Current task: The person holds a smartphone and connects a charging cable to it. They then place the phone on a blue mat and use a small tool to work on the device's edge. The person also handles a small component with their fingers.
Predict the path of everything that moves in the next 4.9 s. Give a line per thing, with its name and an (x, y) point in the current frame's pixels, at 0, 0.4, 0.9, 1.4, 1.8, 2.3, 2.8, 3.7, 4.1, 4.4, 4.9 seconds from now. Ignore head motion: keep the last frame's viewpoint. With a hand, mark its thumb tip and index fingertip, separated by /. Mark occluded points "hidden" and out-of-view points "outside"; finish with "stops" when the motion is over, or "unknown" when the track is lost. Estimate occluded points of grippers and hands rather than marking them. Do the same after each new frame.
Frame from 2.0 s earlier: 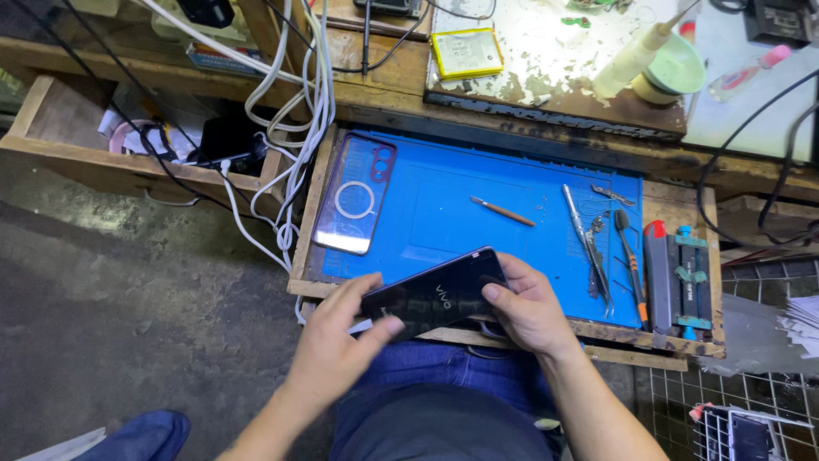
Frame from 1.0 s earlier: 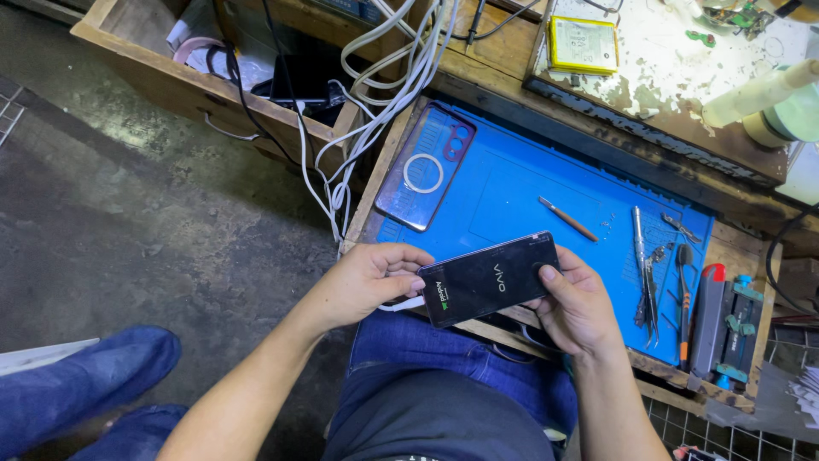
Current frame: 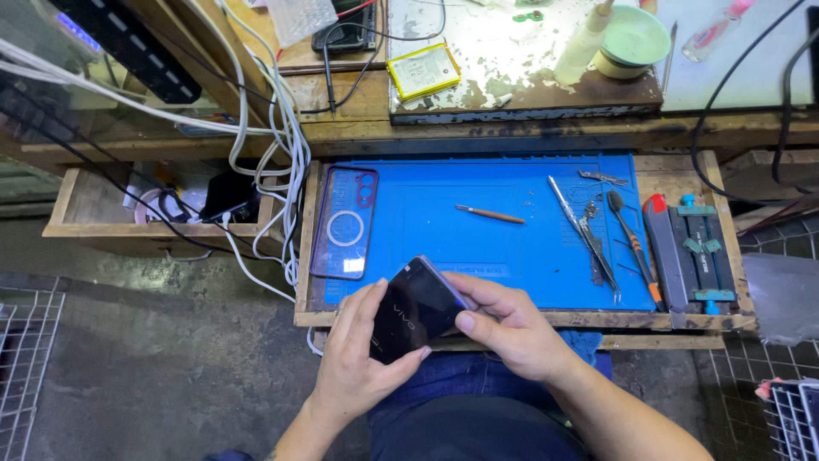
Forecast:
black vivo smartphone: (409, 312) (408, 321) (412, 327) (425, 338) (438, 338) (385, 270) (363, 268) (345, 279) (301, 295) (260, 317) (254, 345)
left hand: (423, 351)/(383, 277) (424, 358)/(382, 285) (422, 363)/(386, 294) (425, 369)/(396, 304) (421, 366)/(409, 312) (405, 312)/(368, 247) (382, 297)/(350, 242) (320, 297)/(319, 279) (312, 349)/(277, 296) (280, 364)/(244, 321) (269, 385)/(241, 347)
right hand: (462, 316)/(438, 277) (465, 330)/(435, 293) (466, 320)/(436, 312) (454, 310)/(439, 324) (455, 300)/(445, 308) (432, 308)/(419, 286) (400, 306)/(387, 275) (383, 290)/(377, 275) (337, 305)/(331, 283) (301, 355)/(280, 302) (297, 373)/(278, 330)

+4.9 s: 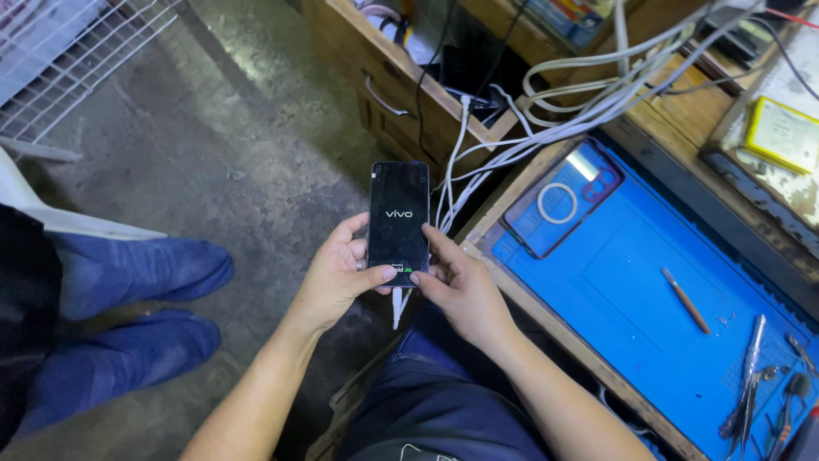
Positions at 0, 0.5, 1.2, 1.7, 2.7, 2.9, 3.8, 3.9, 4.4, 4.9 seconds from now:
black vivo smartphone: (399, 223) (379, 250) (380, 255) (382, 253) (389, 230) (388, 232) (403, 248) (412, 255) (426, 255) (414, 255)
left hand: (392, 269)/(380, 212) (374, 275)/(362, 237) (376, 274)/(364, 241) (380, 276)/(363, 239) (398, 291)/(364, 217) (364, 252)/(368, 225) (354, 232)/(421, 219) (363, 238)/(431, 225) (386, 228)/(448, 225) (373, 230)/(435, 229)
right hand: (417, 279)/(424, 228) (407, 275)/(398, 253) (408, 274)/(401, 253) (409, 276)/(406, 247) (414, 285)/(419, 229) (416, 288)/(419, 231) (423, 317)/(443, 236) (433, 319)/(454, 247) (465, 311)/(468, 273) (475, 295)/(468, 273)

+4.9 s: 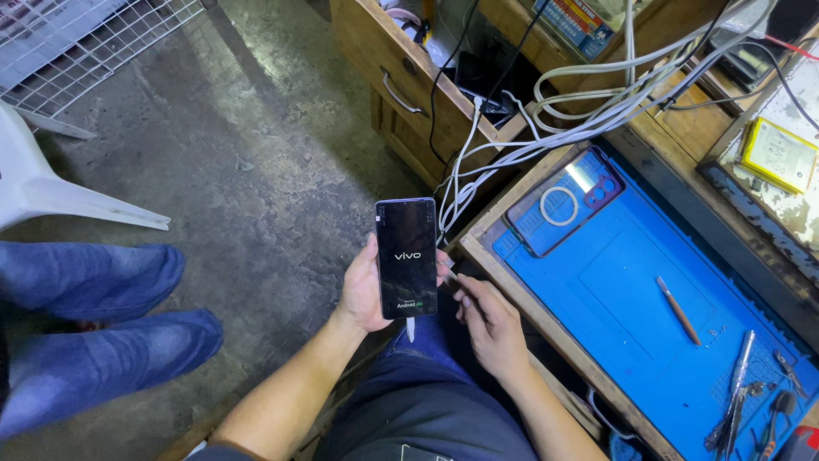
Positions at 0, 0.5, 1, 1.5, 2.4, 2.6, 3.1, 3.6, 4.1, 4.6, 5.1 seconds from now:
black vivo smartphone: (407, 257) (407, 259) (412, 267) (433, 300) (546, 208) (573, 204) (675, 310) (643, 353) (689, 374) (675, 367) (699, 365)
white charging cable: (411, 332) (411, 332) (411, 332) (411, 332) (425, 191) (438, 176) (603, 256) (601, 287) (601, 287) (601, 287) (617, 306)
left hand: (369, 232)/(428, 234) (368, 235)/(426, 238) (378, 239)/(434, 243) (420, 264)/(440, 275) (418, 219)/(420, 216) (413, 191)/(418, 191) (510, 239)/(516, 224) (611, 360)/(651, 315) (630, 393)/(662, 338) (554, 217)/(562, 182) (618, 345)/(625, 323)
right hand: (463, 300)/(458, 279) (435, 319)/(434, 290) (451, 305)/(448, 289) (475, 289)/(467, 269) (614, 230)/(604, 219) (646, 235)/(638, 221) (742, 356)/(738, 343) (696, 404)/(696, 390) (654, 382)/(696, 369) (654, 378)/(694, 365) (684, 377)/(709, 355)

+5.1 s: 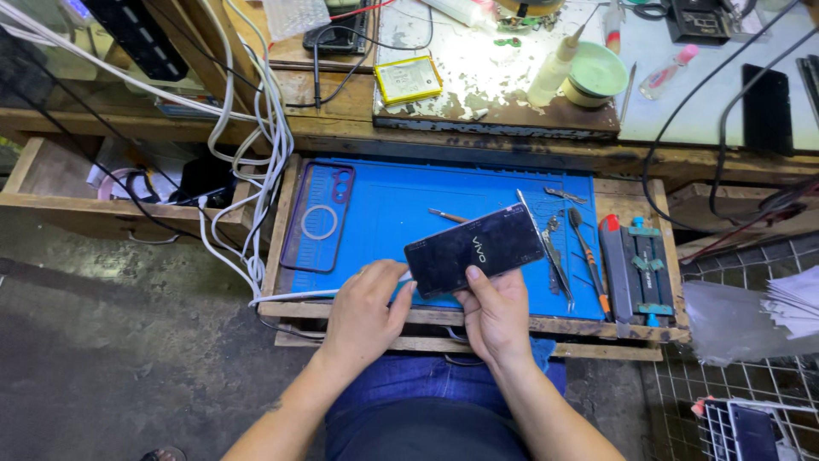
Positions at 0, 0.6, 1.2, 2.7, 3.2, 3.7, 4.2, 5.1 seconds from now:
black vivo smartphone: (475, 250) (493, 246) (497, 239) (423, 245) (406, 195) (389, 230) (385, 238) (384, 240)
clear phone case with purple rim: (320, 216) (320, 216) (322, 218) (425, 248) (413, 196) (388, 219) (385, 232) (383, 237)
white charging cable: (305, 296) (291, 303) (282, 300) stops
left hand: (411, 287)/(403, 268) (409, 291)/(403, 279) (297, 224)/(288, 219) (406, 269)/(396, 224) (393, 228)/(383, 197) (341, 243)/(338, 218) (340, 245)/(342, 237) (341, 252)/(337, 236)
right hand: (470, 267)/(478, 235) (489, 262)/(500, 231) (487, 261)/(510, 224) (432, 262)/(444, 209) (426, 269)/(444, 220) (449, 238)/(441, 210) (438, 245)/(432, 217) (436, 236)/(425, 222)

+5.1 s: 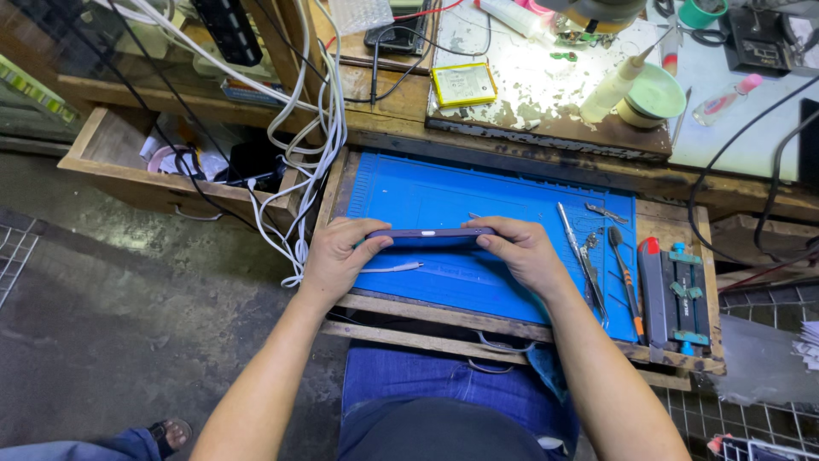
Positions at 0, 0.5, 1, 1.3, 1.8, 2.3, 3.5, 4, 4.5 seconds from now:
black vivo smartphone: (430, 237) (439, 244) (452, 303) (451, 295) (443, 264) (429, 252) (312, 233) (312, 230) (245, 238)
clear phone case with purple rim: (430, 234) (439, 244) (452, 303) (451, 295) (443, 264) (429, 252) (312, 233) (312, 233) (246, 241)
white charging cable: (386, 269) (386, 269) (386, 269) (386, 269) (386, 269) (386, 269) (392, 260) (385, 265) (327, 296)
left hand: (390, 243)/(386, 228) (388, 222)/(391, 227) (453, 279)/(464, 274) (444, 272)/(456, 268) (424, 241)/(437, 237) (409, 233)/(421, 230) (268, 248)/(340, 206) (262, 232)/(323, 202) (194, 246)/(250, 204)
right hand: (480, 240)/(470, 226) (492, 209)/(483, 204) (464, 233)/(450, 229) (497, 246)/(480, 232) (469, 284)/(459, 252) (465, 310)/(461, 270) (400, 282)/(397, 253) (383, 287)/(380, 282) (339, 289)/(333, 277)

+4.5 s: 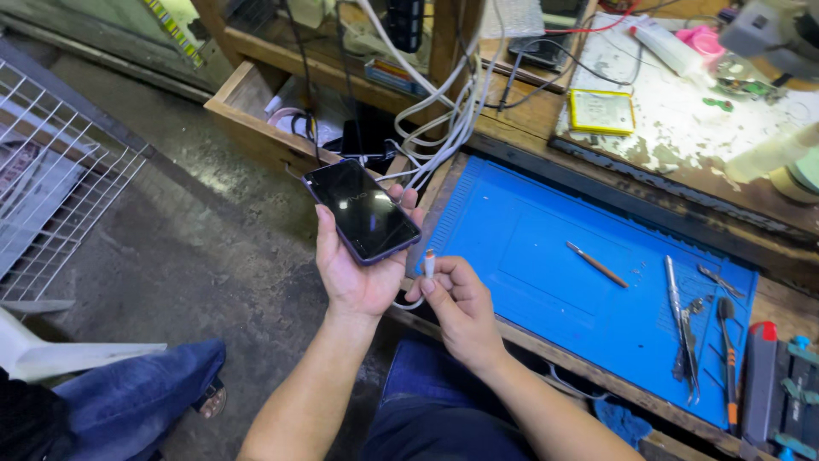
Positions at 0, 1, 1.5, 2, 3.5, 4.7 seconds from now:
black vivo smartphone: (361, 211) (308, 235) (397, 228) (482, 279) (498, 265) (498, 265)
clear phone case with purple rim: (361, 214) (308, 237) (397, 228) (482, 279) (498, 265) (498, 265)
white charging cable: (422, 288) (397, 280) (394, 235) stops
left hand: (314, 206)/(372, 180) (295, 262)/(341, 206) (351, 220)/(425, 215) (493, 251)/(490, 282) (487, 320)/(491, 289) (467, 286)/(465, 232)
right hand: (425, 283)/(421, 269) (398, 288)/(393, 269) (427, 326)/(441, 295) (531, 348)/(534, 330) (561, 328)/(567, 317) outside/(569, 440)

